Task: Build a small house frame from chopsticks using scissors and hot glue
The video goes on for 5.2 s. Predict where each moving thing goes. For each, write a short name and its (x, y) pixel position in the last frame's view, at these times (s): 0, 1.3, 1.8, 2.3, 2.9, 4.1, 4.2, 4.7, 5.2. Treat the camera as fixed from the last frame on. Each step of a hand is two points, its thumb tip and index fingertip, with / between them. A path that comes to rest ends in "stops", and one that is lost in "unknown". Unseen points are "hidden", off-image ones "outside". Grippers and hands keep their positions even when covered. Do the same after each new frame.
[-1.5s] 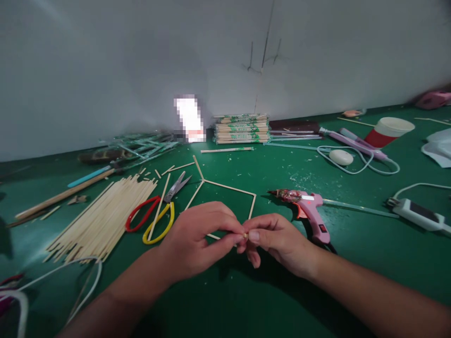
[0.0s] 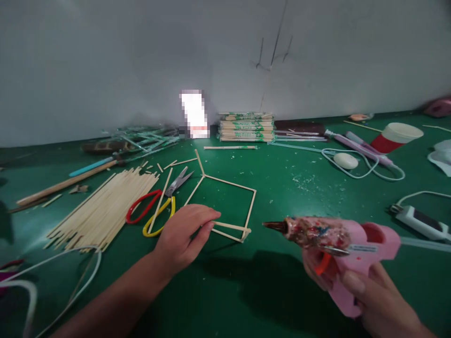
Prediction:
chopstick house frame: (221, 204) (220, 204) (220, 204) (221, 204) (221, 204) (219, 203) (219, 204) (215, 203) (228, 216)
pink hot glue gun: (342, 242) hidden (331, 258) (332, 259) (332, 259) (320, 222) (324, 219) (326, 204) (317, 209)
left hand: (208, 224)/(221, 216) (210, 224)/(222, 218) (210, 223)/(222, 217) (211, 223)/(223, 217) (211, 224)/(223, 218) (207, 219)/(215, 207) (204, 219)/(212, 208) (196, 217)/(200, 216) (194, 213)/(202, 208)

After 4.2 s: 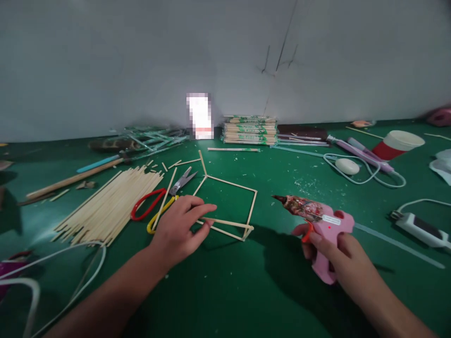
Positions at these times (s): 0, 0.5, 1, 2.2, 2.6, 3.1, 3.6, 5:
chopstick house frame: (223, 204) (219, 203) (232, 215) (233, 210) (224, 208) (217, 213) (217, 213) (224, 205)
pink hot glue gun: (324, 221) (327, 207) (318, 211) (335, 200) stops
left hand: (208, 218)/(216, 207) (200, 215)/(204, 215) (198, 212)/(206, 207) unknown
right hand: (307, 230)/(301, 243) (318, 217)/(324, 229) (316, 215)/(332, 240) (257, 180)/(259, 184) (266, 189)/(264, 194) (287, 316)/(245, 324) (290, 224)/(259, 211) (318, 247)/(316, 234)

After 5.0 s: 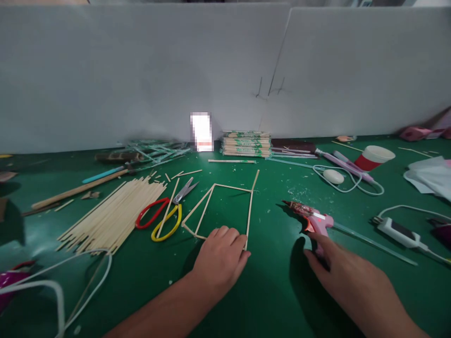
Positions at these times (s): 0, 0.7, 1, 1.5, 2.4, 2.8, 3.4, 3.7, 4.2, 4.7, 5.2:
chopstick house frame: (226, 212) (224, 207) (226, 206) (225, 203) (237, 193) (239, 189) (238, 191) (238, 193) (228, 206) (225, 209) (235, 198)
left hand: (246, 249)/(248, 242) (234, 242)/(235, 242) (225, 241)/(230, 238) (230, 230)/(233, 223) (203, 212)/(195, 189) (187, 198)/(195, 201) (216, 220)/(216, 220) (149, 191)/(139, 183) (211, 195)/(211, 186) (206, 193)/(209, 196) (124, 184)/(132, 187)
right hand: (312, 249)/(310, 239) (275, 209)/(269, 195) (266, 205)/(260, 204) (278, 194)/(269, 194) (276, 188)/(268, 195) (281, 187)/(271, 193) (278, 188)/(270, 196) (279, 190)/(271, 196) (274, 200)/(265, 206) (271, 201)/(263, 208) (283, 194)/(274, 199)

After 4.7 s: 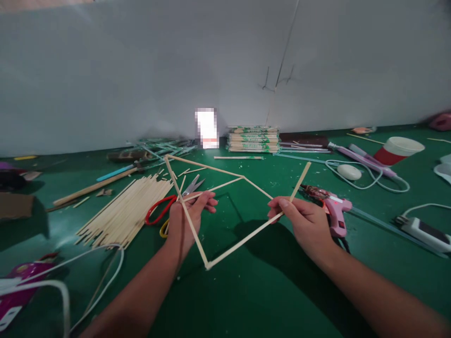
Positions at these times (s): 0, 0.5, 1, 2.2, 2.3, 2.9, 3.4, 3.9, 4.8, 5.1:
chopstick house frame: (230, 207) (241, 196) (243, 196) (234, 213) (234, 215) (239, 236) (236, 260) (236, 255) (235, 200) (235, 207)
single bare chopstick: (178, 198) (178, 198) (178, 198) (178, 198) (178, 198) (178, 198) (178, 198) (178, 198) (173, 203) (140, 174)
left hand: (211, 191)/(214, 194) (130, 183)/(138, 185) (161, 189)/(146, 168) (167, 182)/(165, 185) (154, 181)/(153, 185) (70, 189)/(80, 187) (222, 196)/(229, 207) (159, 178)/(163, 183) (173, 209)/(169, 215) (154, 189)/(152, 190)
right hand: (279, 200)/(270, 207) (291, 192)/(282, 197) (290, 192)/(281, 197) (283, 199)/(273, 206) (283, 200)/(274, 206) (285, 198)/(276, 208) (277, 204)/(269, 217) (283, 200)/(274, 213) (274, 199)/(266, 203) (265, 210)/(264, 216)

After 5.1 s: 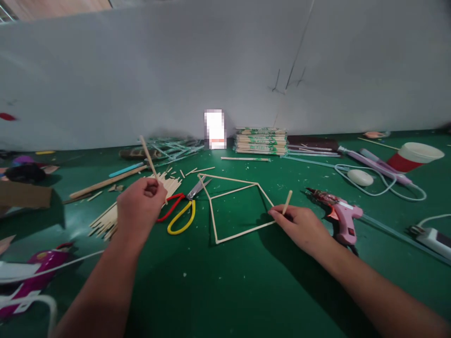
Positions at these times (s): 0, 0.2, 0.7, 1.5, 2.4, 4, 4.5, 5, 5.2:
chopstick house frame: (242, 207) (241, 209) (240, 207) (240, 198) (233, 197) stops
pink hot glue gun: (341, 210) (341, 210) (341, 210) (341, 210) (341, 210) (316, 223) (250, 227) (246, 228) (244, 229)
single bare chopstick: (154, 171) (153, 171) (178, 184) (200, 188) (211, 197) (189, 200) (185, 196) (196, 195) (196, 194)
left hand: (164, 186)/(162, 187) (173, 185)/(175, 185) (192, 194)/(193, 191) (210, 209)/(212, 201) (213, 214)/(216, 210) (203, 216)/(205, 213) (203, 213)/(204, 210) stops
right hand: (272, 212)/(270, 218) (270, 223)/(265, 215) (276, 219)/(269, 217) (273, 211)/(271, 212) (370, 192)/(382, 201) (309, 239)/(310, 247) (248, 236)/(248, 245) unknown

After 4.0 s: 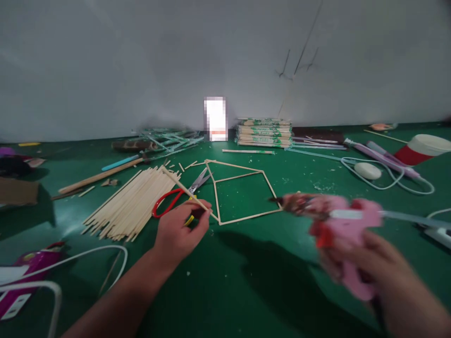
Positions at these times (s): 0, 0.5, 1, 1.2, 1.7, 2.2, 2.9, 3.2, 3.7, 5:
pink hot glue gun: (338, 221) (259, 223) (253, 225) (251, 226) (255, 224) (244, 205) (254, 204) (259, 202) (261, 202) (250, 223)
single bare chopstick: (190, 194) (186, 190) (196, 189) (196, 189) (189, 191) (192, 199) (191, 194) (199, 189) (201, 188) (188, 192)
left hand: (207, 213)/(208, 209) (206, 209)/(208, 206) (208, 210)/(211, 206) (208, 210)/(211, 206) (200, 201)/(202, 199) (204, 207)/(207, 203) (205, 208)/(207, 212) (142, 176)/(145, 190) (188, 199)/(189, 197) (206, 210)/(209, 205)
right hand: (328, 237)/(325, 244) (256, 232)/(254, 242) unknown

